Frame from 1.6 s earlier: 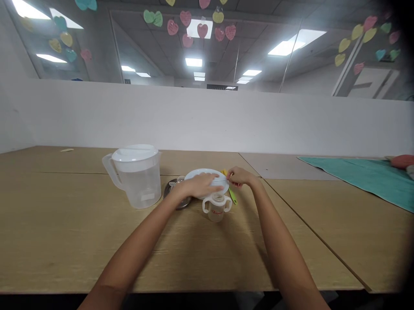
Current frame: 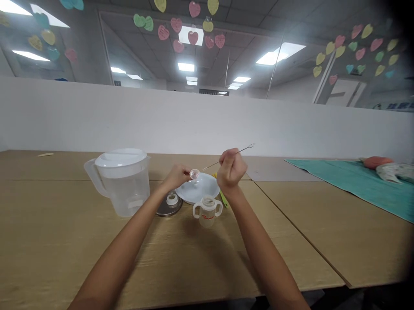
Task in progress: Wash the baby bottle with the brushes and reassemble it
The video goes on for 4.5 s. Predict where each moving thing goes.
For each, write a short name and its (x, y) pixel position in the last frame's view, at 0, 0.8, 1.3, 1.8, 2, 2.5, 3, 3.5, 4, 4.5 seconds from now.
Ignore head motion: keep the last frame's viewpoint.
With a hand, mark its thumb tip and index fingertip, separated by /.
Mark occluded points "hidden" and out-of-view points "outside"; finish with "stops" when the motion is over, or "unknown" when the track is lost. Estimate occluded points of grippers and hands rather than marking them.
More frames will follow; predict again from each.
thin wire straw brush: (228, 158) (211, 166) (212, 166) (200, 166) (197, 168) (199, 167) (197, 168) (201, 166) (206, 164) (212, 157)
clear weighted straw with round top: (193, 176) (193, 180) (195, 179) (194, 174) (194, 174) (195, 175) (195, 174) (195, 172) (201, 171) (200, 171)
left hand: (192, 177)/(192, 181) (195, 182)/(195, 185) (196, 181)/(198, 183) (198, 176)/(198, 179) (198, 175)/(200, 178) (202, 174)/(202, 178) (202, 173)/(201, 176) (203, 173)/(201, 177) (206, 174)/(204, 176) (201, 172)/(201, 174)
right hand: (233, 152)/(221, 161) (212, 162)/(207, 168) (212, 164)/(207, 170) (198, 164)/(197, 171) (195, 163)/(196, 173) (201, 158)/(200, 173) (197, 162)/(194, 165) (200, 163)/(201, 165) (208, 149)/(210, 154) (229, 143)/(228, 146)

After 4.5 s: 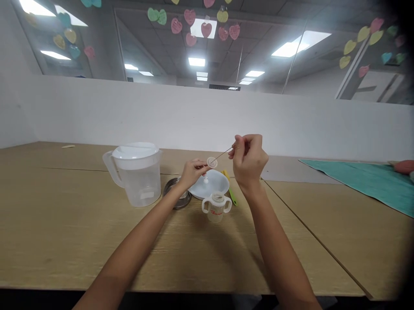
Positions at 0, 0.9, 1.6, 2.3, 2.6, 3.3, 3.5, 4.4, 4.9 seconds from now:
thin wire straw brush: (224, 152) (233, 163) hidden hidden hidden hidden hidden hidden hidden
clear weighted straw with round top: (210, 166) (202, 181) (217, 168) (218, 200) (218, 200) (218, 200) (218, 200) (218, 200) hidden
white collar ring with nipple: (184, 195) (184, 195) (184, 195) (184, 195) (181, 194) (208, 168) (212, 162) (220, 162) (220, 176)
left hand: (211, 167)/(211, 169) (206, 185)/(202, 189) (224, 172)/(224, 174) (194, 185)/(192, 183) (184, 194)/(182, 191) (206, 167)/(201, 170) (209, 160)/(206, 164) (217, 169)/(220, 155) (218, 179)/(219, 172)
right hand: (243, 138)/(241, 142) (236, 156)/(234, 160) (223, 150)/(219, 156) (221, 189)/(213, 178) (212, 191)/(209, 178) (200, 178)/(198, 165) (204, 170)/(202, 160) (211, 170)/(209, 162) (214, 190)/(206, 179)

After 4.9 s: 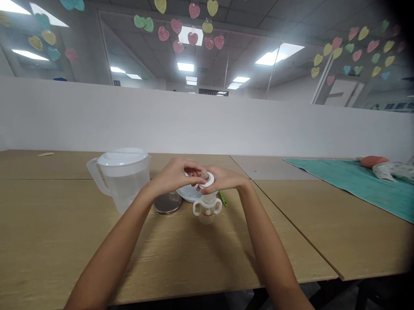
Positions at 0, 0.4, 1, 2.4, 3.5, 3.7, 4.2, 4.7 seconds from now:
white collar ring with nipple: (206, 178) (208, 182) (208, 181) (207, 197) stops
left hand: (206, 182)/(208, 175) (206, 180)/(207, 181) (202, 175)/(199, 174) (202, 212)/(205, 197) (202, 213)/(202, 201) (201, 212)/(203, 200) (201, 212)/(203, 201) (182, 192)/(187, 174)
right hand: (203, 193)/(196, 182) (206, 200)/(195, 187) (211, 195)/(204, 181) (202, 192)/(209, 191) (203, 189)/(204, 188) (202, 188)/(205, 188) (198, 199)/(200, 188) (194, 201)/(201, 184)

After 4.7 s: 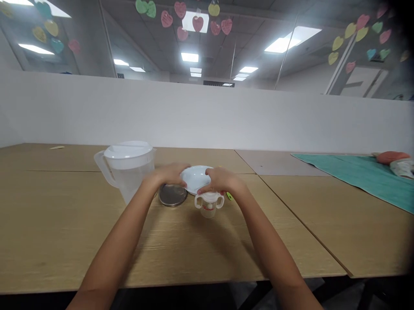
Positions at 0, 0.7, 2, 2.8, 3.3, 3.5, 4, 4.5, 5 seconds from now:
clear bottle cap: hidden (175, 174) (211, 184) (209, 181) (209, 184) (212, 186) (213, 187) (207, 176) hidden
left hand: (187, 186)/(191, 167) (178, 175)/(178, 166) (214, 195)/(215, 181) (212, 196)/(214, 181) (211, 197)/(214, 182) (212, 201)/(214, 182) (212, 200)/(214, 185) (215, 188)/(212, 175) (201, 183)/(191, 182)
right hand: (198, 194)/(205, 178) (209, 168)/(213, 169) (212, 194)/(216, 180) (206, 196)/(216, 178) (205, 197)/(213, 180) (204, 199)/(214, 181) (204, 201)/(213, 180) (203, 199)/(211, 181) (203, 199)/(209, 184)

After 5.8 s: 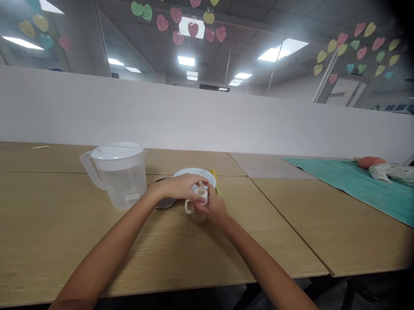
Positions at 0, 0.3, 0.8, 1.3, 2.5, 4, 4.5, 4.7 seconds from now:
white collar ring with nipple: (201, 193) (202, 193) (206, 191) (203, 193) (205, 174) (187, 173) (210, 177) (216, 182)
left hand: (206, 197)/(211, 183) (200, 198)/(212, 185) (211, 194)/(203, 183) (199, 194)/(204, 173) (204, 185)/(208, 158) (193, 176)/(189, 165) (209, 183)/(211, 170) (214, 190)/(215, 178)
right hand: (194, 201)/(203, 183) (193, 204)/(205, 183) (197, 200)/(208, 183) (194, 201)/(206, 183) (194, 200)/(204, 183) (194, 201)/(204, 183) (215, 189)/(217, 182) (219, 187)/(223, 188)

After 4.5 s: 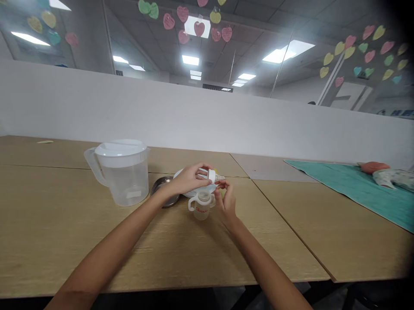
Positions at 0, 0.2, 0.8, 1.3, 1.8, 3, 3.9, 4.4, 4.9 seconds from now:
white collar ring with nipple: (213, 177) (218, 182) (220, 193) (215, 198) (215, 192) (189, 191) hidden hidden hidden
clear plastic pitcher with white lid: (124, 172) (124, 172) (124, 172) (124, 172) (124, 172) (124, 172) (131, 171) (147, 168) hidden
left hand: (212, 183)/(213, 170) (217, 190)/(218, 178) (219, 199)/(227, 184) (216, 203)/(210, 197) (220, 204)/(215, 197) (192, 188)/(184, 186) (96, 137)/(112, 153) (149, 136)/(144, 144) unknown
right hand: (217, 189)/(219, 183) (221, 187)/(225, 189) (223, 193)/(215, 196) (219, 194)/(215, 202) (225, 183)/(223, 199) (218, 182)/(215, 182) (205, 199)/(203, 190) (201, 198)/(201, 191) (200, 197)/(201, 191)

